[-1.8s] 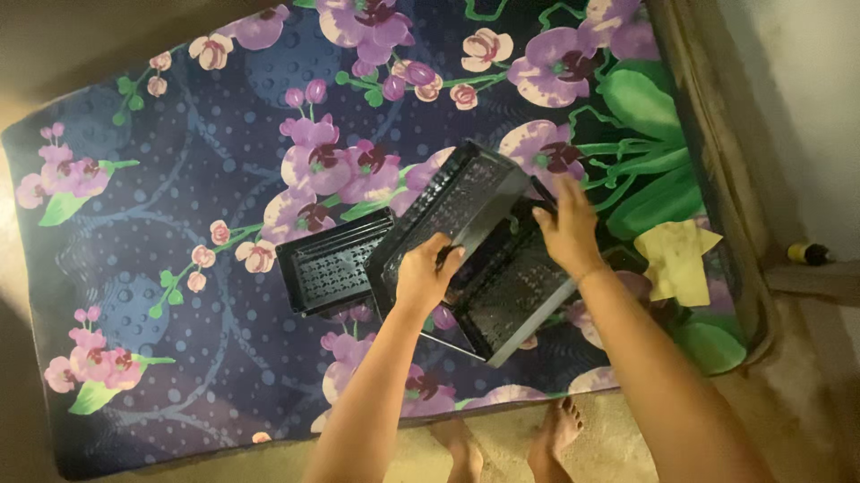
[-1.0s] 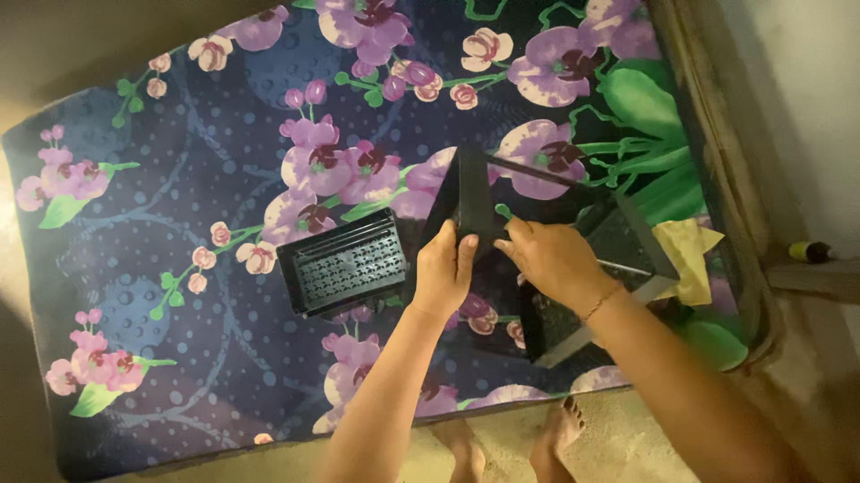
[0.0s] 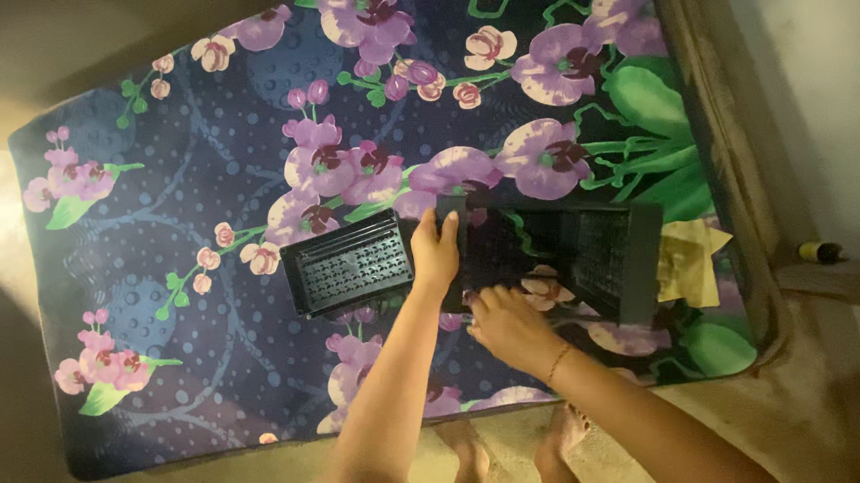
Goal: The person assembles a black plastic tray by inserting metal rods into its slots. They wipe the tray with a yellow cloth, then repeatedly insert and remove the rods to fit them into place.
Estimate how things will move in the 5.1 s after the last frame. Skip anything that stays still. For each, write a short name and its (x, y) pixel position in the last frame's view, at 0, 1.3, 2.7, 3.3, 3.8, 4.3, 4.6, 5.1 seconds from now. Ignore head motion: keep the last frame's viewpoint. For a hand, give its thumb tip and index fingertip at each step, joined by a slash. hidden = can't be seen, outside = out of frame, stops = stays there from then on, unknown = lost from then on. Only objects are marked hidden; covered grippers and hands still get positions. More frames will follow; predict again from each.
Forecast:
black plastic tiered tray rack: (551, 262) (520, 156) (519, 232) (531, 243) (528, 253) (524, 253) (524, 253) (531, 256)
left hand: (454, 212)/(448, 219) (525, 188)/(514, 155) (411, 229)/(414, 233) (432, 247)/(437, 258) (468, 261)/(434, 229) (472, 262)/(441, 226) (472, 264)/(446, 228) (450, 257)/(419, 235)
right hand: (470, 331)/(469, 296) (543, 238)/(542, 230) (614, 235)/(631, 243) (633, 224)/(635, 235) (594, 244)/(651, 210) (573, 253)/(626, 203) (572, 255)/(619, 208) (588, 250)/(638, 199)

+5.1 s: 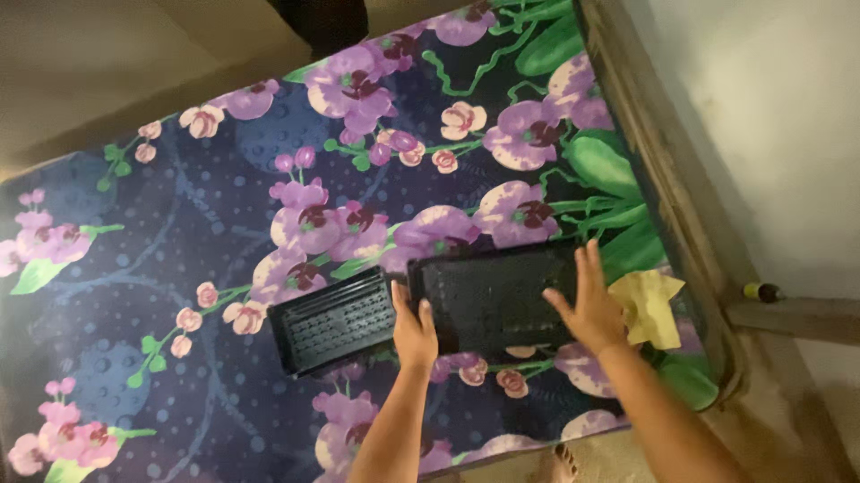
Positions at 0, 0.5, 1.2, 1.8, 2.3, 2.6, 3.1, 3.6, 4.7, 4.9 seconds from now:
black plastic tiered tray rack: (497, 298) (507, 253) (506, 267) (529, 262) (568, 245) stops
black metal rod: hidden hidden hidden hidden hidden hidden (361, 303) (374, 314) (503, 300) (505, 299)
left hand: (422, 302)/(392, 284) (427, 265)/(399, 238) (450, 270)/(415, 237) (424, 275)/(398, 254) (356, 355)/(343, 342) (342, 363)/(337, 354) (332, 368)/(334, 359) (331, 370)/(333, 360) (442, 326)/(434, 304) (458, 328)/(435, 294)
right hand: (546, 289)/(583, 243) (589, 239)/(599, 218) (536, 250)/(573, 200) (553, 243)/(583, 199) (376, 312)/(377, 294) (378, 324)/(373, 311) (394, 314)/(386, 294) (407, 312)/(407, 307) (486, 305)/(482, 299) (488, 301)/(485, 296)

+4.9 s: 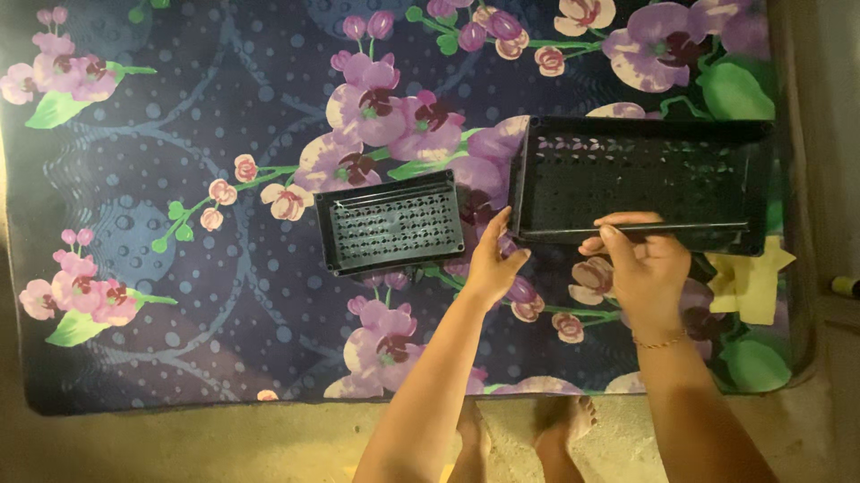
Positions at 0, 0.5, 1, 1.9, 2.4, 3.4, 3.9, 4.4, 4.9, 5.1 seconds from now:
black metal rod: (634, 229) (607, 250) (600, 228) (613, 239) (562, 255) hidden hidden hidden hidden hidden
black metal rod: hidden hidden hidden hidden hidden (408, 205) (412, 231) (452, 236) (613, 315) (770, 308)
left hand: (527, 254)/(508, 211) (548, 242)/(530, 211) (562, 238)/(533, 207) (568, 241)/(542, 215) (530, 255)/(506, 210) (399, 287)/(390, 267) (403, 292)/(395, 276) (410, 272)/(400, 250) (492, 307)/(499, 320) (591, 272)/(599, 294)
right hand: (608, 229)/(605, 221) (579, 272)/(567, 248) (566, 229)/(584, 230) (697, 196)/(650, 240) (556, 243)/(553, 248) (444, 219)/(441, 201) (450, 221)/(452, 217) (408, 260)/(416, 260) (527, 333)/(530, 324) (674, 310)/(663, 298)

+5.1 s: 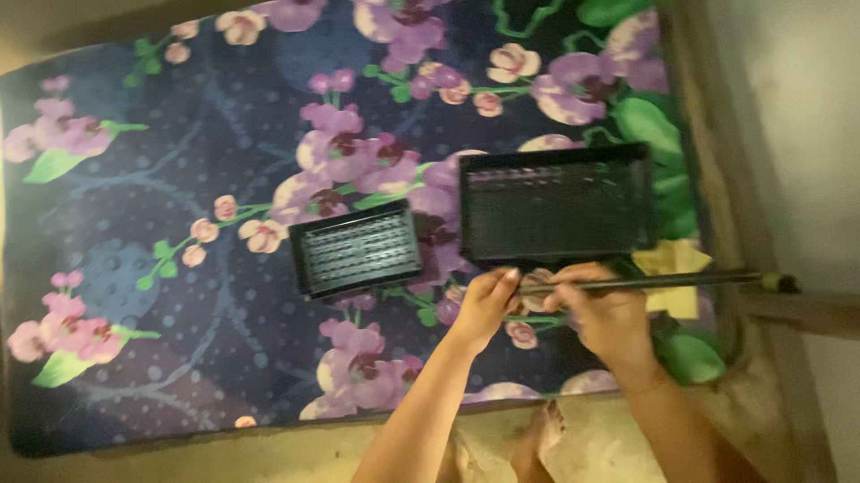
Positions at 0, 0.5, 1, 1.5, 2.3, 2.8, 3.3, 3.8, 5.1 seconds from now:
black plastic tiered tray rack: (555, 204) (555, 204) (555, 204) (555, 204) (555, 204) (555, 204) (528, 208) (543, 217) (524, 213)
black metal rod: hidden (464, 249) (464, 249) (464, 249) (464, 249) (464, 249) (464, 249) hidden (494, 64)
black metal rod: (638, 282) (703, 266) (668, 256) (647, 258) (645, 255) (646, 257) (643, 249) (649, 259) (450, 281)
left hand: (515, 272)/(525, 291) (572, 264)/(581, 231) (572, 247)/(575, 241) (573, 254)/(574, 250) (575, 255)/(574, 253) (579, 259)/(578, 253) (519, 279)/(520, 266) (510, 296)/(503, 281) (475, 268)/(456, 294)
right hand: (565, 289)/(557, 281) (671, 249)/(670, 245) (651, 238)/(657, 235) (640, 240)/(645, 241) (691, 257)/(696, 254) (697, 253)/(702, 258) (702, 255)/(700, 256) (729, 269)/(728, 272) (519, 77)/(491, 14)

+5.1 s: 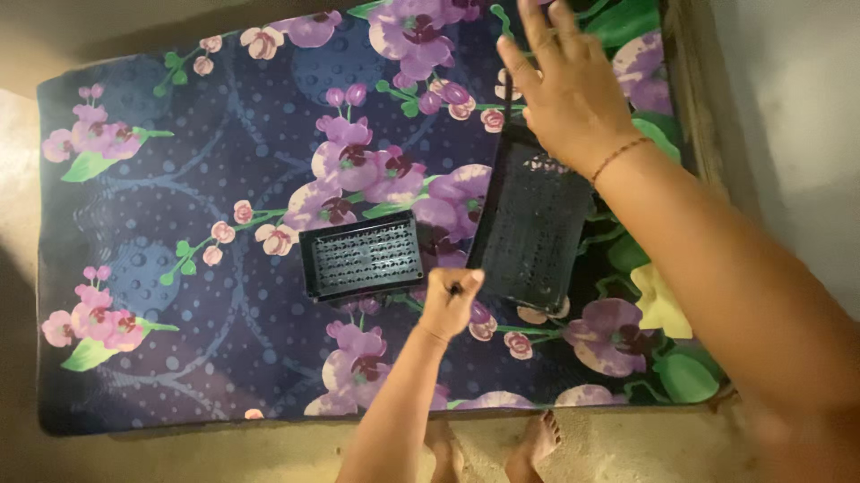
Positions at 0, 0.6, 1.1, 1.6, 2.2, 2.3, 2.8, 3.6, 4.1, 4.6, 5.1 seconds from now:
black plastic tiered tray rack: (533, 225) (562, 234) (570, 232) (534, 221) (522, 231) (525, 236) (599, 213) stops
black metal rod: (508, 87) (562, 112) (684, 123) (640, 133) (631, 146) (638, 151) (635, 143) hidden hidden hidden hidden
black metal rod: (460, 286) (450, 291) (466, 191) (445, 167) (433, 150) (441, 149) (446, 122) (477, 108) stops
black metal rod: hidden hidden hidden hidden hidden hidden hidden hidden (379, 226) (382, 245) (505, 216)
left hand: (482, 271)/(462, 295) (467, 275)/(461, 293) (471, 140)/(458, 176) (455, 123)/(443, 153) (437, 77)/(426, 107) (453, 75)/(442, 103) (450, 80)/(443, 92) (347, 259)/(350, 254) (353, 272)/(353, 264) (351, 274)/(353, 267) (424, 255)/(419, 234)
right hand: (532, 99)/(508, 44) (595, 95)/(598, 84) (721, 90)/(754, 102) (657, 104)/(679, 115) (650, 109)/(670, 111) (661, 122)/(687, 122) (647, 120)/(683, 112) (402, 242)/(404, 235) (416, 232)/(414, 218) (413, 256)/(415, 246) (446, 227)/(449, 224)

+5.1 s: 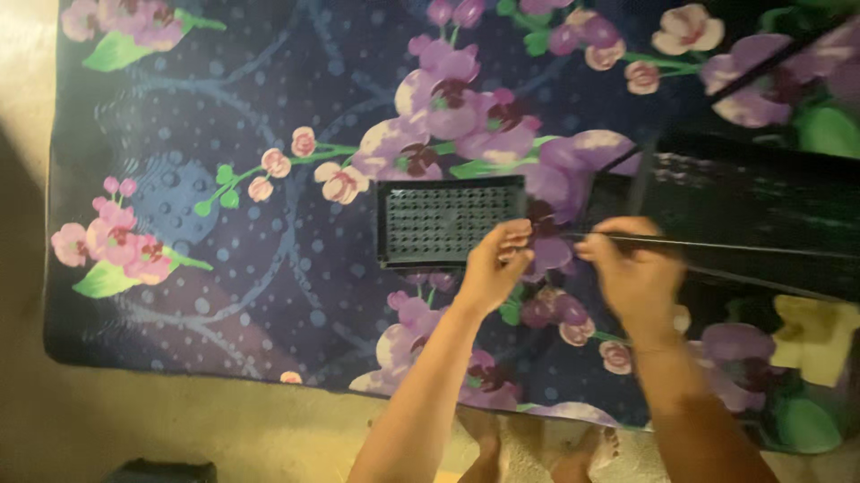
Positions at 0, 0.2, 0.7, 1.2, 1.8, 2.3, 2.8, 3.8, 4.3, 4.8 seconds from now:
black metal rod: (705, 246) (785, 253) (708, 229) (637, 235) (655, 240) (697, 249) hidden hidden hidden hidden
black metal rod: hidden hidden hidden hidden hidden hidden (450, 189) (452, 191) (618, 337) outside
left hand: (529, 256)/(526, 226) (591, 277)/(585, 230) (635, 253)/(635, 209) (619, 250)/(626, 210) (635, 246)/(634, 209) (572, 257)/(574, 220) (444, 255)/(437, 234) (438, 262)/(427, 237) (536, 309)/(536, 288) (752, 323)/(773, 287)
right hand: (595, 238)/(599, 234) (681, 244)/(682, 242) (651, 237)/(656, 237) (617, 241)/(624, 232) (642, 240)/(647, 237) (619, 283)/(647, 289) (476, 217)/(476, 199) (465, 225)/(469, 216) (554, 314)/(557, 302) outside

